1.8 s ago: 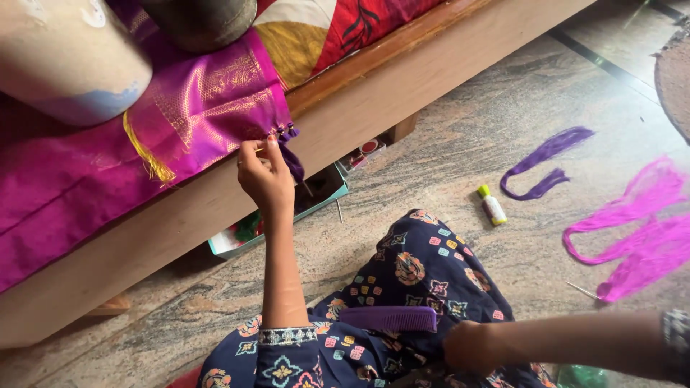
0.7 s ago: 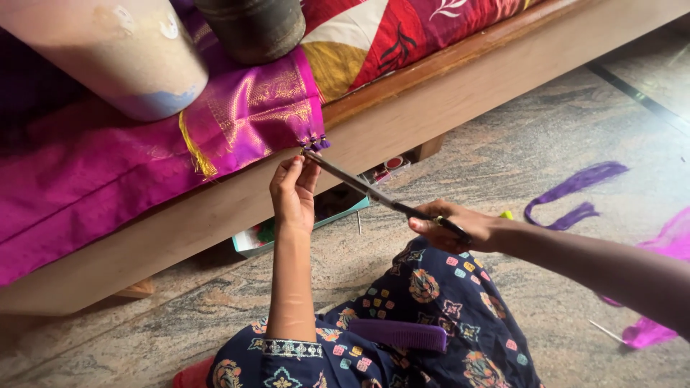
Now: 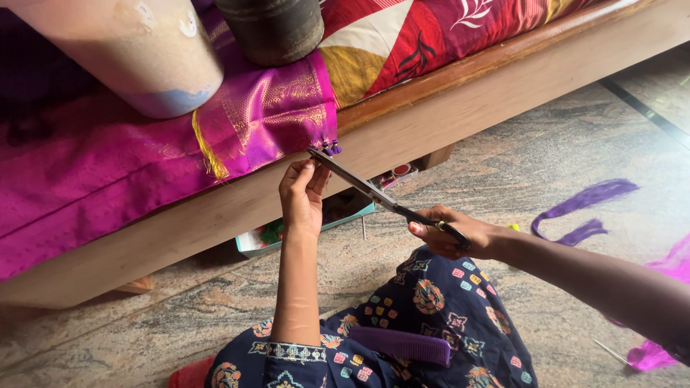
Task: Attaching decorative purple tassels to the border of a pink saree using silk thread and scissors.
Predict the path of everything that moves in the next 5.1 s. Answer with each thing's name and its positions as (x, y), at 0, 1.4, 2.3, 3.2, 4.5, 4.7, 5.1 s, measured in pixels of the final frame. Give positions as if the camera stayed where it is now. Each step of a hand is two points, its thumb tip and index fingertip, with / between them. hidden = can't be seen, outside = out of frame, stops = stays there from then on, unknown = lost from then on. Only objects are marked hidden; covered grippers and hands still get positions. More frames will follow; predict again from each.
black-handled scissors: (388, 203) (424, 185) (413, 152) (395, 143) (403, 162) (443, 221) hidden
short purple thread bunch: hidden (325, 167) (329, 186) (330, 186) (334, 189) (325, 191) (328, 202)
left hand: (309, 163)/(310, 164) (312, 151)/(314, 151) (320, 152)/(329, 152) (320, 163)/(332, 158) (322, 164)/(333, 163) (311, 169)/(322, 167) (314, 183)/(326, 181)
right hand: (413, 223)/(434, 236) (443, 210)/(454, 216) (445, 186)/(464, 165) (430, 171)/(439, 147) (438, 194)/(442, 175) (448, 246)/(459, 235) (464, 379)/(440, 368)

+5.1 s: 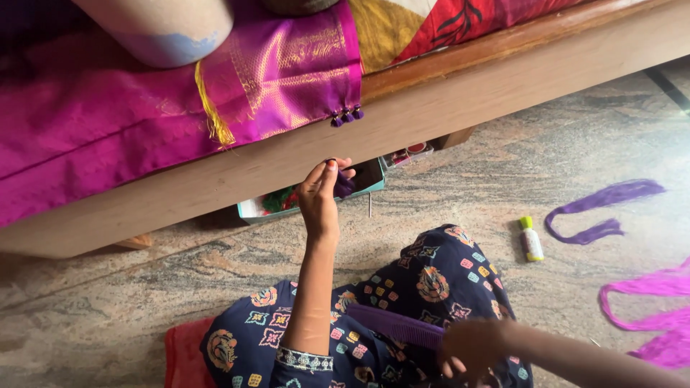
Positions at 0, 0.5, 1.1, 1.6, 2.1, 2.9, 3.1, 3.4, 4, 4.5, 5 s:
pink saree with gold border: (172, 119) (172, 119) (172, 119) (172, 119) (195, 126) (163, 132) (164, 132) (165, 121) (179, 122) (181, 127) (181, 128)
short purple thread bunch: (344, 184) (338, 216) (392, 241) hidden hidden hidden hidden hidden hidden hidden hidden
left hand: (331, 162)/(344, 160) (317, 190)/(327, 189) (338, 185)/(330, 191) (355, 159)/(352, 154) (346, 137)/(356, 140) (347, 142)/(350, 139) (345, 141)/(349, 136) (334, 118)/(346, 117) (353, 123)/(360, 126) (362, 119)/(368, 125) (365, 128)/(367, 138)
right hand: (467, 380)/(443, 365) (368, 246)/(374, 257) (420, 258)/(422, 271) (367, 358)/(361, 365) (349, 335)/(344, 343) (382, 120)/(368, 113) (358, 135)/(362, 120) (358, 123)/(369, 112) (376, 109)/(374, 114) (379, 112)/(377, 118) (378, 113)/(375, 121)

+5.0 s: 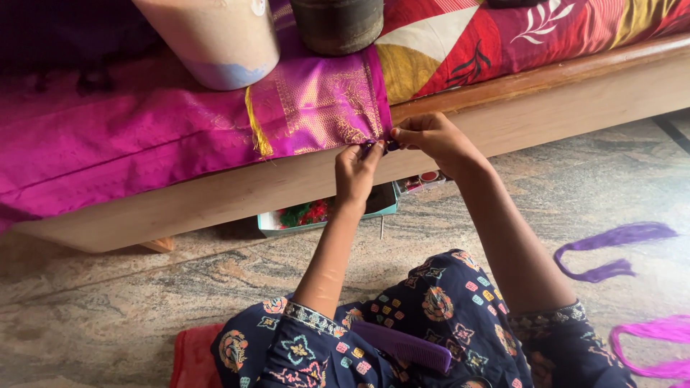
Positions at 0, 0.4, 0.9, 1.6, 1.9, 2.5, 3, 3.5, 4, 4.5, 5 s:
left hand: (380, 145)/(382, 155) (377, 146)/(381, 151) (357, 133)/(373, 133) (362, 147)/(367, 144) (365, 147)/(370, 146) (374, 142)/(377, 150) (375, 144)/(379, 148) (359, 145)/(366, 146) (365, 151)/(370, 147) (352, 139)/(363, 142) (360, 153)/(369, 156)
right hand: (394, 132)/(390, 139) (399, 137)/(396, 139) (399, 148)/(395, 149) (392, 134)/(391, 120) (391, 138)/(392, 124) (397, 138)/(397, 130) (397, 137)/(399, 123) (395, 142)/(389, 135) (383, 148)/(379, 141) (403, 140)/(387, 124) (394, 142)/(386, 132)

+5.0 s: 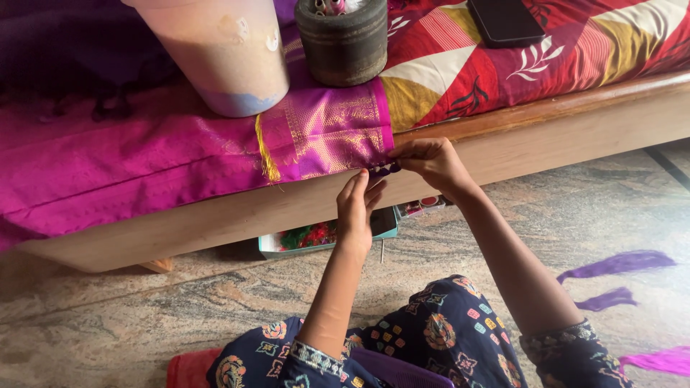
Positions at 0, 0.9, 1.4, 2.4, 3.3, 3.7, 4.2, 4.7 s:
pink saree with gold border: (221, 157) (215, 172) (214, 171) (218, 166) stops
left hand: (365, 173)/(373, 176) (351, 147)/(348, 147) (350, 145)/(347, 146) (374, 148)/(367, 141) (355, 174)/(352, 198) (372, 168)/(379, 174) (375, 181)/(382, 178) (386, 198)/(387, 207)
right hand: (398, 163)/(390, 154) (392, 138)/(391, 144) (393, 141)/(393, 147) (400, 145)/(400, 150) (417, 168)/(413, 185) (410, 183)/(407, 199) (382, 175)/(380, 169) (371, 176)/(366, 187)

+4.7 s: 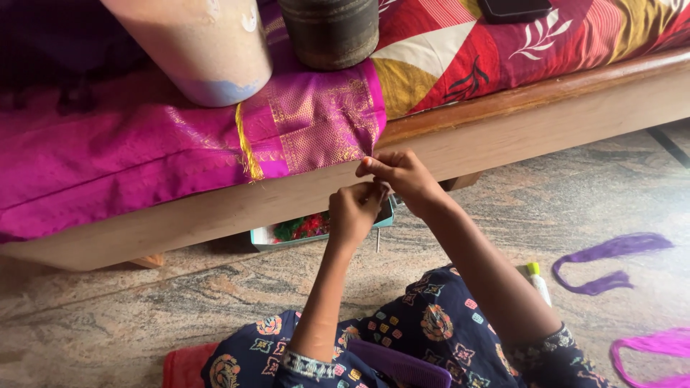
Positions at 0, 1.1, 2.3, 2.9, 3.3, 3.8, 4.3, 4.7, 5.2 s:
purple comb: (400, 363) (400, 363) (400, 363) (400, 352) (380, 324) (399, 373) (410, 310) (399, 334) (385, 342)
pink saree with gold border: (205, 152) (201, 143) (203, 137) (205, 138) (206, 136) (205, 140) stops
left hand: (382, 184)/(383, 194) (370, 177)/(379, 173) (365, 154)/(370, 156) (361, 138)/(363, 135) (360, 136)/(364, 135) (359, 140)/(363, 144) (360, 138)/(364, 141) (360, 139)/(364, 138) (367, 138)/(371, 138)
right hand: (366, 162)/(361, 174) (388, 186)/(380, 191) (387, 142)/(381, 140) (387, 350)/(394, 335) (385, 329)/(389, 319) (400, 362)/(392, 367) (392, 304)/(401, 303) (379, 324)/(377, 323) (375, 332)/(375, 326)

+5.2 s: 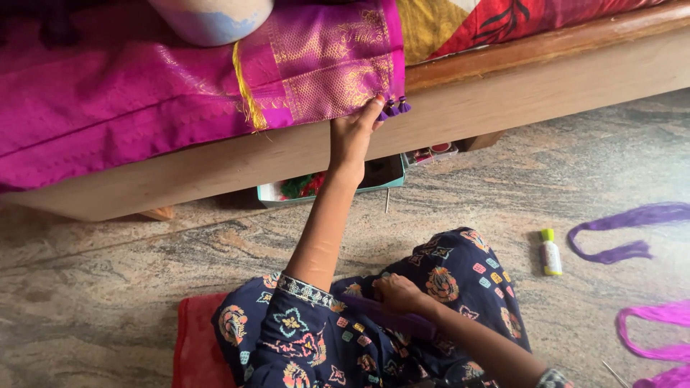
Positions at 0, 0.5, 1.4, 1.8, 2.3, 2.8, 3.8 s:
left hand: (379, 99)/(384, 100) (375, 103)/(379, 106) (378, 116)/(387, 115) (377, 118)/(388, 119) (377, 132)/(387, 136) (367, 123)/(368, 87) (377, 118)/(400, 106)
right hand: (380, 302)/(381, 296) (381, 253)/(387, 248) (384, 109)/(384, 103) (378, 105)/(366, 113) (380, 106)/(370, 120) (391, 116)/(380, 128) (399, 126)/(395, 132)

